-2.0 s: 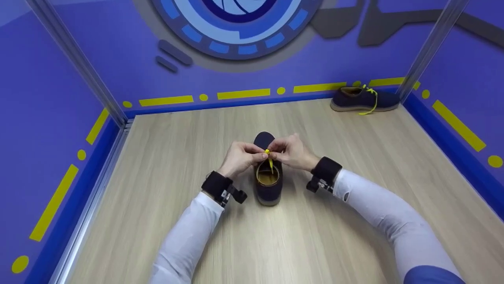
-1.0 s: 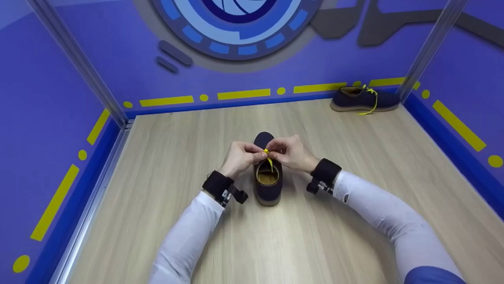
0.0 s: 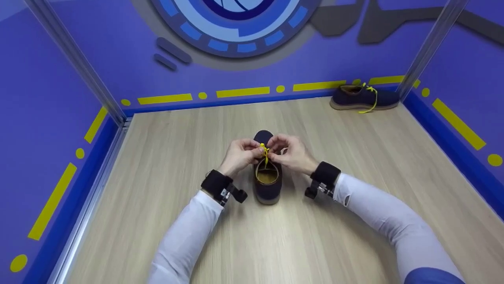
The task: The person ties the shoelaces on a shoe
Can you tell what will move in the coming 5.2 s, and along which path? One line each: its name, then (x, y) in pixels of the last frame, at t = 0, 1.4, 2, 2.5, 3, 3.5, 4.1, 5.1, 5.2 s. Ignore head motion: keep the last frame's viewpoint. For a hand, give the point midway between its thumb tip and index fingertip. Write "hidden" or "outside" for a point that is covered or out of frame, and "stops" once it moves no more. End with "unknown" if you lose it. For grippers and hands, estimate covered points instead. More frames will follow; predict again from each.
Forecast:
right hand: (271, 154) (271, 156) (272, 151) (275, 152) (279, 155) (282, 155) (275, 154) stops

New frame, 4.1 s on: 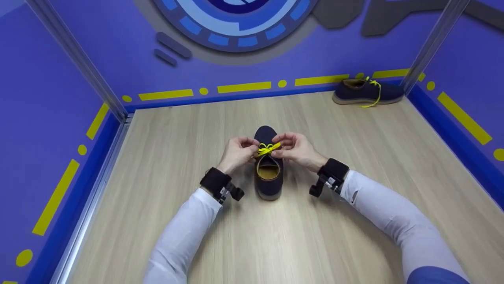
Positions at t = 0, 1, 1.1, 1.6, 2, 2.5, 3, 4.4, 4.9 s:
dark shoe with yellow laces: (268, 163) (268, 163) (268, 162) (268, 162) (268, 162) (268, 161) (272, 158) (288, 128) (289, 123)
left hand: (260, 150) (269, 153) (268, 152) (260, 156) (255, 159) (260, 156) (269, 159) (285, 126) (286, 121)
right hand: (276, 150) (278, 149) (277, 149) (282, 154) (287, 158) (283, 156) (282, 160) (297, 128) (298, 122)

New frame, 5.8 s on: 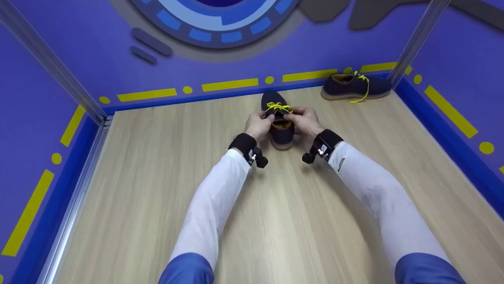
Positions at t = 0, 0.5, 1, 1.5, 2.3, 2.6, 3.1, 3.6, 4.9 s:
dark shoe with yellow laces: (355, 88) (355, 88) (359, 86) (359, 86) (360, 87) (360, 86) (359, 79) (345, 77) (267, 102)
left hand: (273, 117) (262, 139) (259, 162) (256, 168) (258, 165) (257, 165) (259, 165) (257, 162) (244, 126)
right hand: (289, 115) (316, 102) (330, 90) (330, 89) (333, 90) (334, 91) (333, 88) (323, 90) (269, 127)

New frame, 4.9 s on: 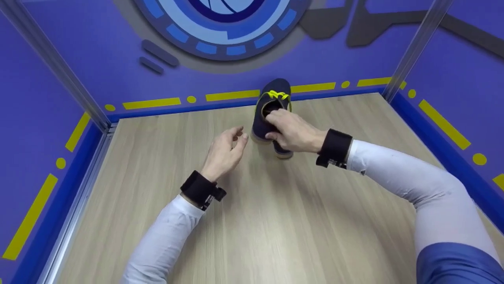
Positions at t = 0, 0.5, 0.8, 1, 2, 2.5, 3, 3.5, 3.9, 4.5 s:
dark shoe with yellow laces: (271, 110) (247, 136) (240, 152) (238, 161) (239, 169) (240, 169) (242, 170) (239, 174) stops
left hand: (248, 134) (241, 141) (236, 160) (234, 169) (237, 162) (237, 156) (238, 151) (237, 151) (239, 149) (243, 153)
right hand: (272, 135) (252, 165) (247, 181) (246, 189) (254, 157) (248, 147) (245, 146) (243, 148) (242, 145) (242, 141)

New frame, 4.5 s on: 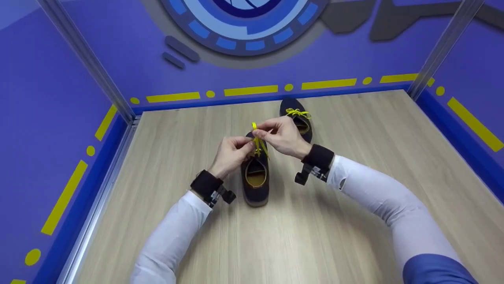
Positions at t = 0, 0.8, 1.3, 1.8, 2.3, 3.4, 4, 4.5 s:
left hand: (259, 147) (259, 146) (257, 144) (258, 142) (258, 141) (242, 132) (233, 144) (223, 160)
right hand: (258, 135) (258, 139) (265, 152) (256, 151) (255, 151) (269, 135) (283, 135) (289, 153)

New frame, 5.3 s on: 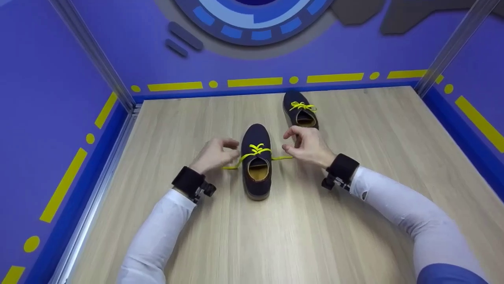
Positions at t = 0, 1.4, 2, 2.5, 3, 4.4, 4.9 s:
left hand: (242, 151) (257, 151) (257, 149) (258, 149) (260, 148) (256, 146) (260, 145)
right hand: (286, 147) (276, 162) (280, 144) (271, 134) (259, 128) (261, 146) (260, 148)

